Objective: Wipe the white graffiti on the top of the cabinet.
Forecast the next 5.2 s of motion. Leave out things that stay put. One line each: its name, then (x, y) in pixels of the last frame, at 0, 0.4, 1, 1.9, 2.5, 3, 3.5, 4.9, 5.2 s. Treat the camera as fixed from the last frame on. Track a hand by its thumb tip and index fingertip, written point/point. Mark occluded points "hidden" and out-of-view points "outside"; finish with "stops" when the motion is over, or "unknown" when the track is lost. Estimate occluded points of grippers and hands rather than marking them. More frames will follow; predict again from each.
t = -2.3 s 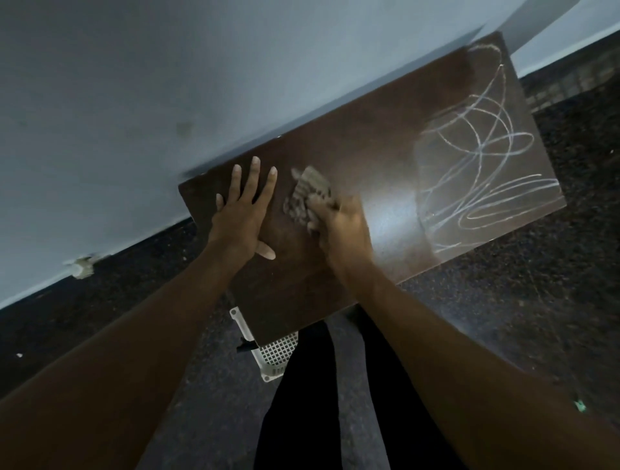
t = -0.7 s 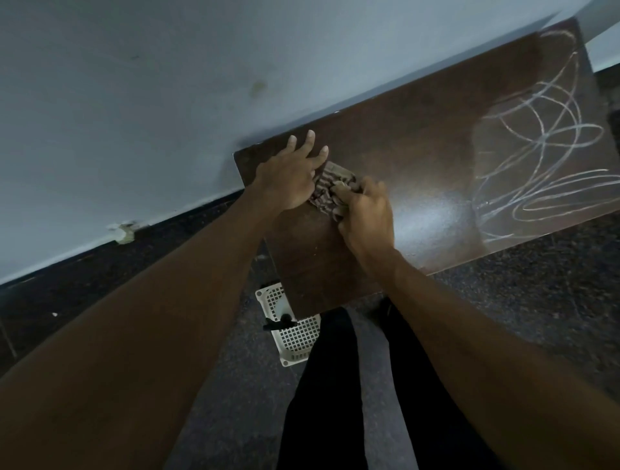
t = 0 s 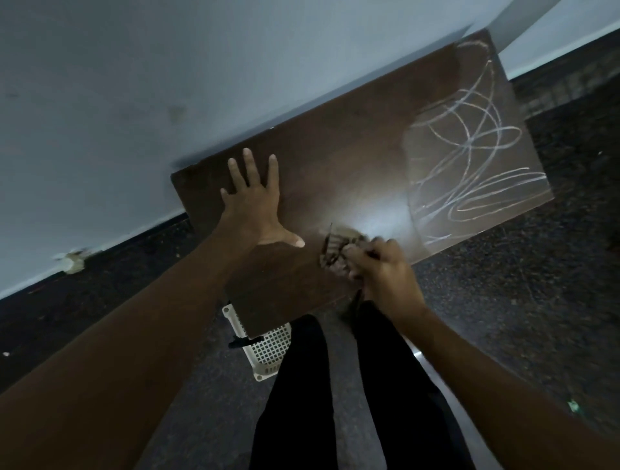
checkered cleaning cloth: (343, 253) (395, 151) (387, 233) (386, 189) (411, 120) (416, 124) (404, 222) (369, 243) (311, 271)
left hand: (304, 244)/(270, 157) (320, 245)/(295, 156) (341, 235)/(349, 145) (342, 233)/(350, 140) (342, 233)/(351, 140) (343, 234)/(352, 141) (343, 234)/(352, 140) (340, 232)/(352, 141) (323, 203)/(321, 155)
right hand: (367, 272)/(350, 257) (401, 172)/(400, 163) (401, 272)/(392, 238) (402, 229)/(391, 198) (427, 138)/(419, 125) (426, 146)/(418, 138) (420, 242)/(414, 221) (358, 263)/(377, 274) (327, 289)/(312, 275)

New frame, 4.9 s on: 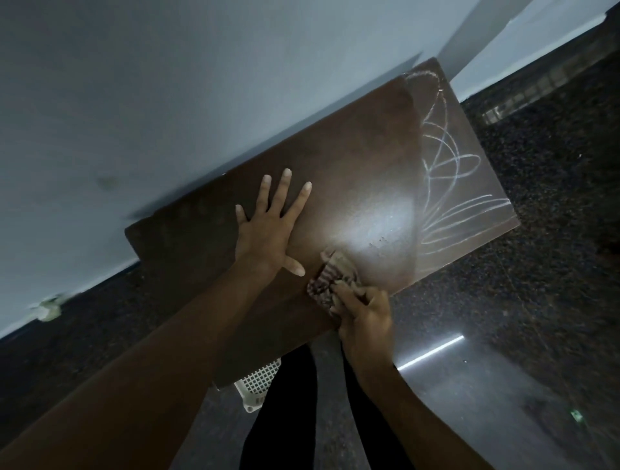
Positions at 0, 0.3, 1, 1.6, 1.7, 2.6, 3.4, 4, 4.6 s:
checkered cleaning cloth: (333, 283) (275, 317) (162, 250) (314, 159) (301, 160) (394, 113) (387, 104) (369, 158) (416, 65)
left hand: (302, 275)/(306, 182) (281, 247)/(276, 199) (135, 264)/(145, 221) (232, 262)/(220, 213) (242, 260)/(227, 208) (324, 249)/(312, 158) (326, 252)/(312, 156) (330, 253)/(314, 153) (330, 253)/(316, 153)
right hand: (322, 306)/(343, 315) (292, 334)/(276, 321) (169, 265)/(167, 249) (322, 171)/(323, 172) (302, 183)/(307, 179) (408, 126)/(400, 133) (409, 121)/(396, 107) (390, 187)/(377, 170) (440, 68)/(428, 57)

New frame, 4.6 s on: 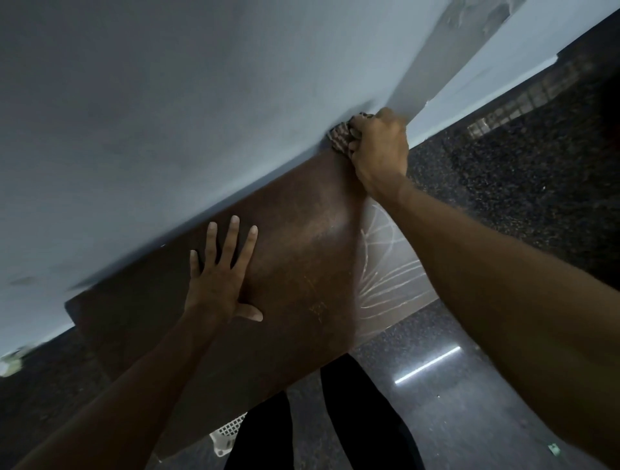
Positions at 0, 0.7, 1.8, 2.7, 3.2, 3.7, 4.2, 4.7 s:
checkered cleaning cloth: (347, 136) (362, 157) (388, 177) (375, 201) (332, 257) (209, 375) (265, 214) (132, 289)
left hand: (266, 324)/(249, 226) (267, 325)/(250, 225) (266, 325)/(252, 226) (265, 324)/(252, 226) (265, 318)/(246, 233) (177, 362)/(168, 310) (158, 361)/(141, 311) (155, 363)/(141, 312)
right hand: (369, 140)/(359, 128) (380, 176)/(368, 159) (398, 196)/(390, 178) (380, 208)/(385, 211) (326, 272)/(341, 274) (226, 410)/(213, 387) (277, 230)/(276, 224) (154, 309)/(142, 287)

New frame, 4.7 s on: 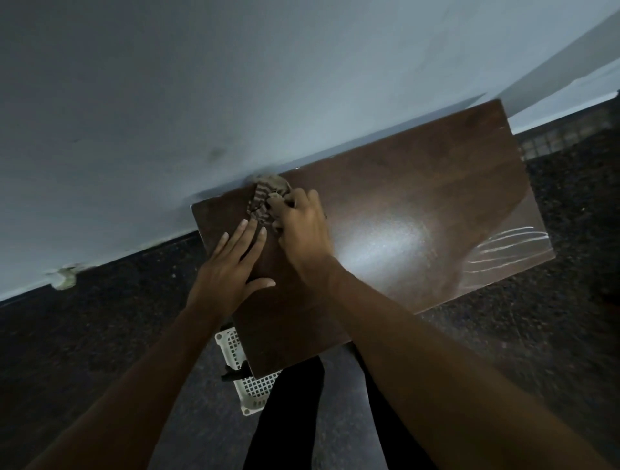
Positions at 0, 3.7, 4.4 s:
checkered cleaning cloth: (269, 201) (544, 232) (476, 236)
left hand: (274, 277)/(258, 231) (394, 287)/(407, 213) (390, 288)/(420, 208)
right hand: (285, 224)/(278, 201) (552, 257)/(547, 236) (488, 265)/(482, 242)

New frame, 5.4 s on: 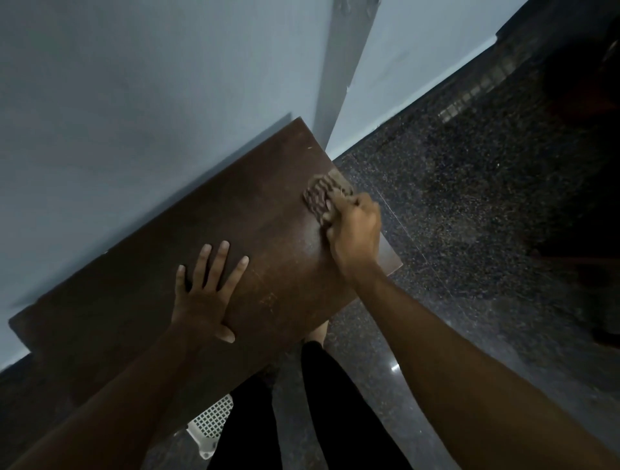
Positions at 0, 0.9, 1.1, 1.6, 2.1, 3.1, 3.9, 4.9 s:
checkered cleaning cloth: (325, 197) (398, 267) (380, 244) (302, 137) (350, 234) (211, 249) (44, 309) hidden
left hand: (236, 349)/(237, 250) (233, 346)/(236, 250) (231, 348)/(236, 250) (231, 340)/(235, 251) (230, 339)/(237, 253) (146, 397)/(115, 371) (134, 407)/(105, 389) (116, 405)/(100, 393)
right hand: (338, 221)/(332, 198) (394, 258)/(394, 261) (384, 242)/(378, 238) (304, 130)/(308, 122) (352, 235)/(353, 240) (215, 260)/(216, 236) (61, 303)/(55, 291) unknown

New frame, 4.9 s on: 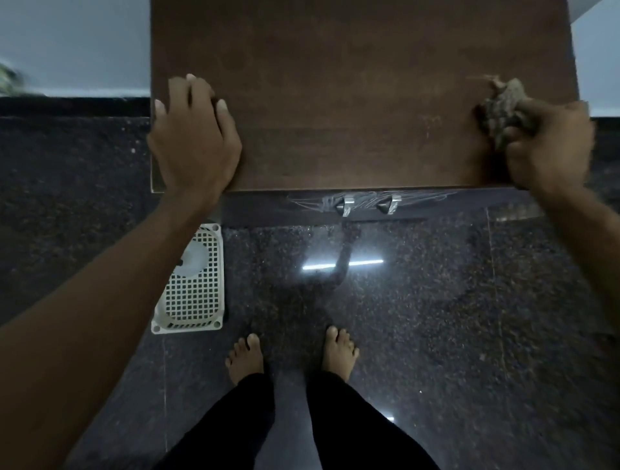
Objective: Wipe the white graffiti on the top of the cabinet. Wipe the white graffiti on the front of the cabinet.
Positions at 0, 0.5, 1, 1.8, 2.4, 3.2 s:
checkered cleaning cloth: hidden hidden (382, 177) (279, 216) (277, 213) (226, 222)

